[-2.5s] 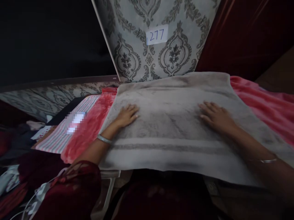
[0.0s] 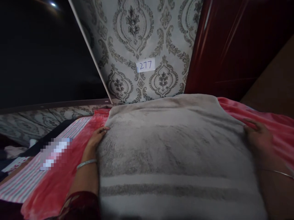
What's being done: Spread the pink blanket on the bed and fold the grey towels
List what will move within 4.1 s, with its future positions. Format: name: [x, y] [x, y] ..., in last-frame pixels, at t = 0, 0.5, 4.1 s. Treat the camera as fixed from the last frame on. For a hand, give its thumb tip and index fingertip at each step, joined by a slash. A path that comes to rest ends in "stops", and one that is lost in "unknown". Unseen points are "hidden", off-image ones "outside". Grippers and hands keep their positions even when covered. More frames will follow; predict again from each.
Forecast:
grey towel with stripe: [175, 153] [173, 152] [179, 166]
left hand: [107, 131]/[107, 129] [111, 133]/[111, 129] [97, 129]/[98, 130]
right hand: [243, 125]/[243, 121] [229, 133]/[224, 127] [264, 129]/[260, 126]

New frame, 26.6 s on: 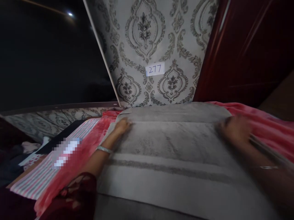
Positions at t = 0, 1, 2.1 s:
grey towel with stripe: [177, 162] [167, 157] [172, 163]
left hand: [131, 123]/[129, 119] [154, 131]/[153, 124] unknown
right hand: [218, 120]/[226, 122] [216, 130]/[218, 122] [229, 128]/[228, 122]

